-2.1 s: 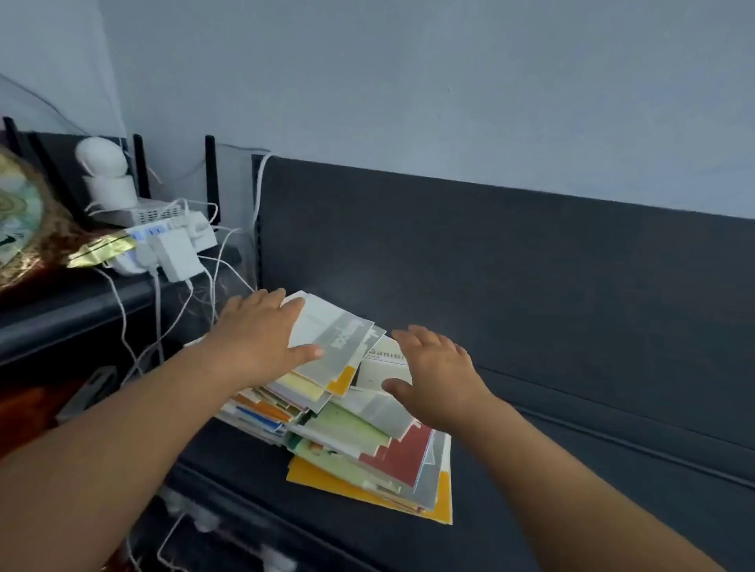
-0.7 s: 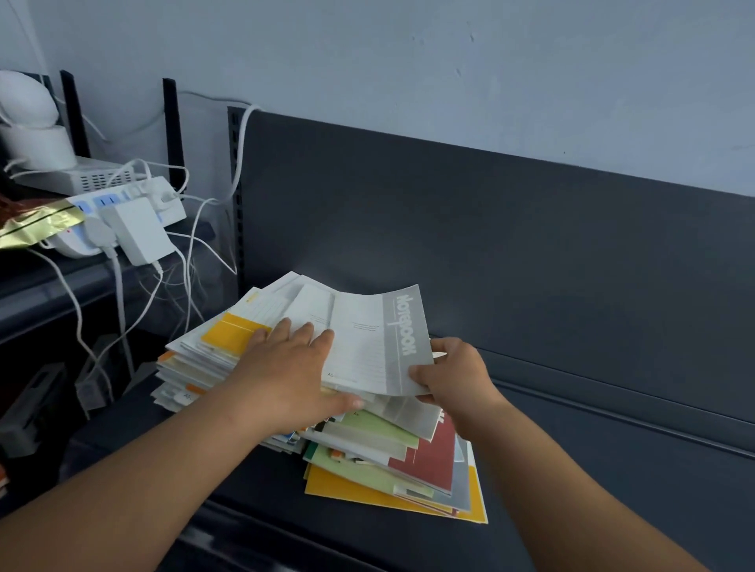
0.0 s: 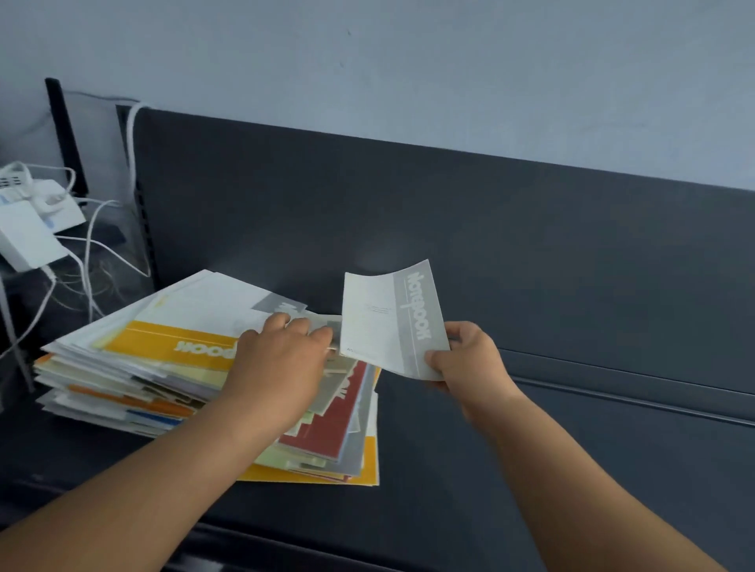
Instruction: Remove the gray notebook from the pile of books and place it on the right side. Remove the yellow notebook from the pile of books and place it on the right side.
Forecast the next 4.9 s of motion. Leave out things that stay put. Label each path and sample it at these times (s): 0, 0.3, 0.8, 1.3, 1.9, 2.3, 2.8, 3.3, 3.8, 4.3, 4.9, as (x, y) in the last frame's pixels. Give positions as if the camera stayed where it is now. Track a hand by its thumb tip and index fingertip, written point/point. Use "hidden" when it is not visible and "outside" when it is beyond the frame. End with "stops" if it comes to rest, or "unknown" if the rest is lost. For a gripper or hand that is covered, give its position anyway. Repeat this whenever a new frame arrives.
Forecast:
small gray and white notebook: (392, 321) (506, 346) (571, 429) (537, 434) (523, 427) (523, 427) (523, 427) (523, 427) (523, 427) hidden hidden
small gray and white notebook: (319, 328) (399, 348) (487, 412) (459, 399) (459, 399) (459, 399) (459, 399) (459, 399) hidden hidden hidden
yellow and white notebook: (195, 324) (195, 324) (195, 324) (195, 324) (195, 324) (221, 336) (312, 329) (461, 332) (511, 418) (514, 431) (526, 416)
left hand: (321, 345)/(336, 317) (414, 412)/(415, 389) (545, 479)/(500, 403) (519, 475)/(475, 409) (365, 375)/(341, 317) (252, 372)/(251, 328) (304, 336)/(313, 338) (472, 330)/(467, 333) (527, 425)/(506, 371) (529, 491)/(492, 447) (314, 377)/(288, 325)
right hand: (432, 356)/(432, 329) (541, 381)/(540, 352) (601, 455)/(593, 428) (562, 465)/(552, 440) (403, 380)/(402, 345) (314, 370)/(314, 336) (354, 346)/(351, 309) (524, 318)/(492, 329) (596, 381)/(577, 372) (527, 441)/(521, 415) (383, 378)/(380, 347)

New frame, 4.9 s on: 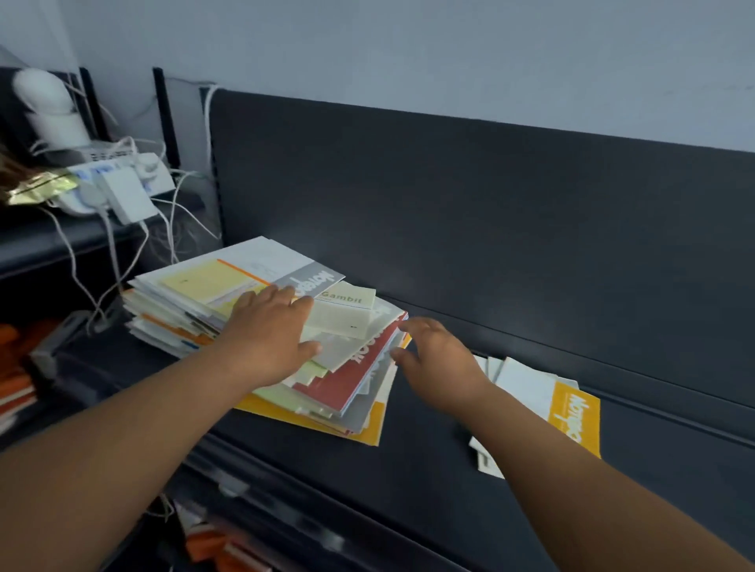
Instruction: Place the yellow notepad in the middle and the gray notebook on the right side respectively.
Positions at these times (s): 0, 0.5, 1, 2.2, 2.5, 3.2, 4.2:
yellow notepad with orange spine: (215, 287) (215, 287) (276, 311) (303, 254) (474, 300) outside outside
large gray and white notebook: (260, 271) (260, 271) (260, 271) (366, 300) (526, 344) outside outside
left hand: (327, 336)/(313, 287) (229, 290)/(214, 272) (234, 278)/(240, 260) (263, 256)/(273, 252) (428, 297)/(444, 297) outside (742, 499)/(702, 466)
right hand: (392, 347)/(397, 319) (277, 327)/(288, 301) (298, 316)/(320, 301) (400, 312)/(393, 301) (594, 377)/(576, 364) outside outside

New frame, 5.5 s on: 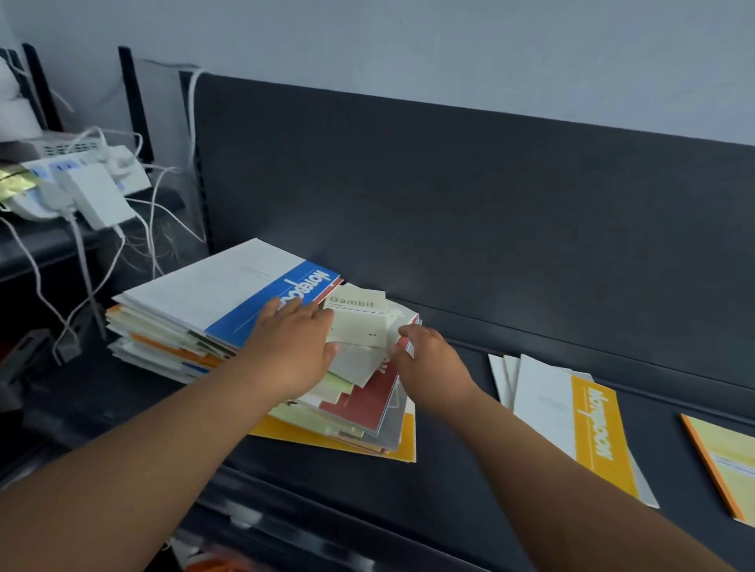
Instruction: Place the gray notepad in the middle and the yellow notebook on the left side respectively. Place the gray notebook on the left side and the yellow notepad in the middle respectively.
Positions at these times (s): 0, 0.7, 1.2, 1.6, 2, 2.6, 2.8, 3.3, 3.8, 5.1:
gray Gambit notepad: (356, 315) (442, 343) (730, 441) (731, 466) (739, 468) (739, 468) (739, 468) (739, 468) (739, 468) hidden
small gray and white notebook: (360, 362) (360, 362) (360, 362) (360, 362) (360, 362) (390, 346) (391, 348) (406, 347) (490, 347) (607, 436)
yellow notepad with orange spine: hidden hidden hidden hidden hidden (331, 321) (331, 321) (363, 348) hidden outside
left hand: (342, 335)/(336, 305) (463, 387)/(453, 362) (630, 456)/(596, 397) (609, 452)/(573, 397) (445, 397)/(417, 342) (388, 361)/(355, 320) (385, 378)/(352, 333) (392, 348)/(374, 319) (447, 362)/(456, 352) (538, 420)/(521, 386)
right hand: (397, 342)/(398, 333) (478, 365)/(470, 361) outside outside (516, 418)/(511, 385) (420, 363)/(416, 379) (418, 366)/(419, 377) (417, 382)/(415, 372) (508, 386)/(503, 366) outside

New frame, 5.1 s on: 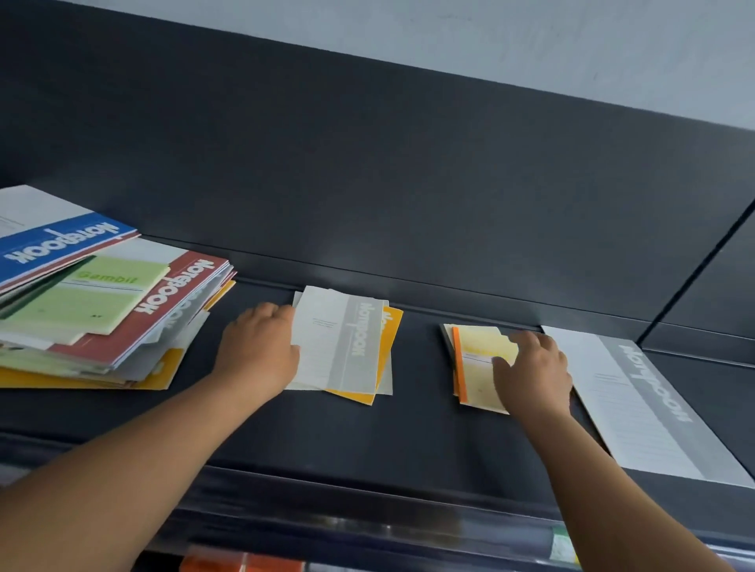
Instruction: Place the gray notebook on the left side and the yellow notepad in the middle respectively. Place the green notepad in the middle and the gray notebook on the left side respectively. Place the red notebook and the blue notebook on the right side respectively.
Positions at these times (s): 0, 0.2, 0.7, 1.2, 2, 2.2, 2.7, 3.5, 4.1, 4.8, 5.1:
green notepad paired with a beige notepad: (92, 292) (92, 292) (92, 292) (154, 302) (228, 290) (295, 295) (486, 339) (500, 362) stops
red and white notebook: (136, 309) (136, 309) (136, 309) (136, 309) (136, 309) (136, 309) (136, 309) (136, 309) (136, 309) (112, 299) (121, 305)
left hand: (296, 338)/(289, 310) (267, 319)/(251, 282) (105, 318)/(74, 281) (111, 325)/(90, 285) (149, 295)/(147, 287) (232, 313)/(235, 298) (447, 362)/(441, 321) (341, 335)/(326, 286) (117, 326)/(92, 293) (119, 312)/(101, 277) (107, 297)/(93, 271)
right hand: (499, 358)/(512, 339) (410, 323)/(420, 300) (173, 317)/(189, 296) (168, 306)/(175, 319) (225, 318)/(228, 301) (301, 324)/(299, 303) (513, 373)/(503, 352) (391, 345)/(399, 311) (160, 305)/(177, 315) (183, 305)/(188, 313) (192, 320)/(205, 324)

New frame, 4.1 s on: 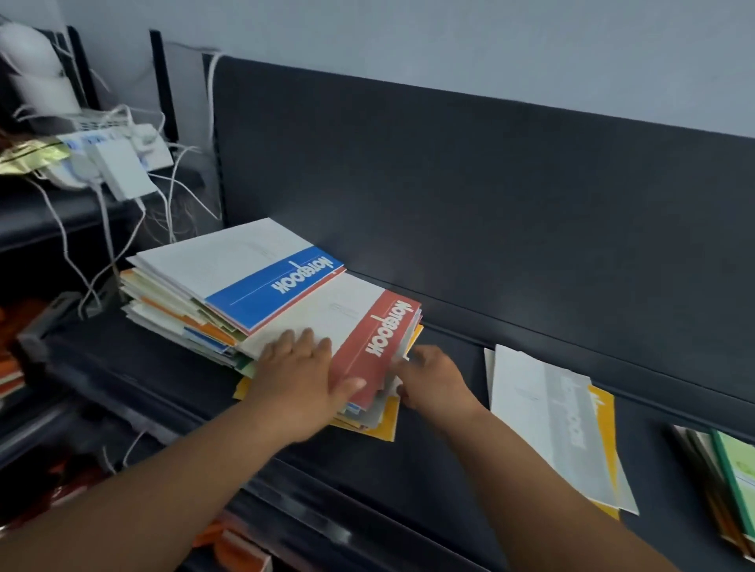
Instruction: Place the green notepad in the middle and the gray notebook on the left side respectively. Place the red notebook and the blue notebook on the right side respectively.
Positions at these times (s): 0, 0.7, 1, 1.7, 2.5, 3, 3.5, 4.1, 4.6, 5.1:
red and white notebook: (342, 330) (374, 349) (378, 355) (485, 345) outside outside outside hidden hidden hidden
blue and white notebook: hidden hidden hidden (415, 298) (692, 428) (747, 471) outside outside outside outside
small gray and white notebook: hidden hidden hidden hidden hidden outside outside outside outside (698, 459)
gray Gambit notepad: hidden hidden hidden hidden hidden hidden hidden hidden outside (660, 451)
left hand: (365, 371)/(333, 330) (369, 358)/(339, 315) (361, 342)/(335, 308) (425, 318)/(412, 325) outside outside outside outside outside (637, 428)/(643, 418)
right hand: (393, 353)/(397, 362) (405, 354)/(404, 360) (411, 371)/(415, 374) (522, 380)/(521, 361) outside outside outside outside outside outside

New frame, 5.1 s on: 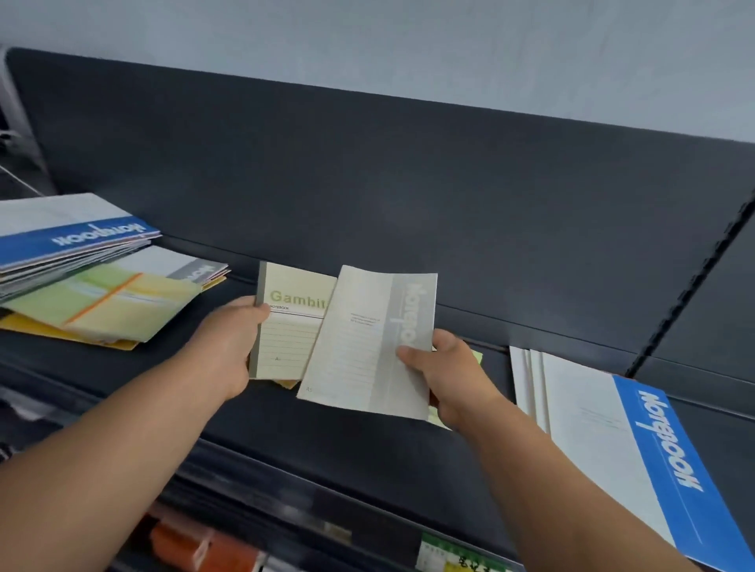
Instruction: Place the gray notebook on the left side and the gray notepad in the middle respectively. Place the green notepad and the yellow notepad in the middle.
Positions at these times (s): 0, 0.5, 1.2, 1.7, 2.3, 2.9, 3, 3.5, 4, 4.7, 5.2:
small gray and white notebook: (372, 342) (300, 345) (304, 338) stops
gray Gambit notepad: (293, 322) (207, 286) (432, 364) (397, 358) (397, 358) (397, 358) (397, 358) (397, 358) hidden hidden hidden
bunch of yellow and green notepads: (112, 302) (112, 302) (112, 302) (112, 302) (112, 302) (184, 318) (179, 320) (185, 307) (320, 321) (416, 360) (382, 351)
left hand: (266, 304)/(280, 299) (171, 270)/(188, 264) (349, 322)/(342, 297) (299, 349)/(291, 303) (96, 299)/(83, 273) (94, 294)/(103, 283) (97, 293)/(107, 284) (112, 281)/(126, 252) (283, 307)/(304, 280) (400, 363)/(404, 328) (239, 300)/(239, 267)
right hand: (398, 349)/(401, 336) (330, 319)/(334, 326) (457, 373)/(457, 355) (376, 354)/(388, 319) (143, 305)/(190, 293) (179, 318)/(180, 312) (178, 320)/(179, 313) (199, 314)/(203, 304) (363, 339)/(354, 321) (467, 374)/(474, 350) (270, 296)/(273, 275)

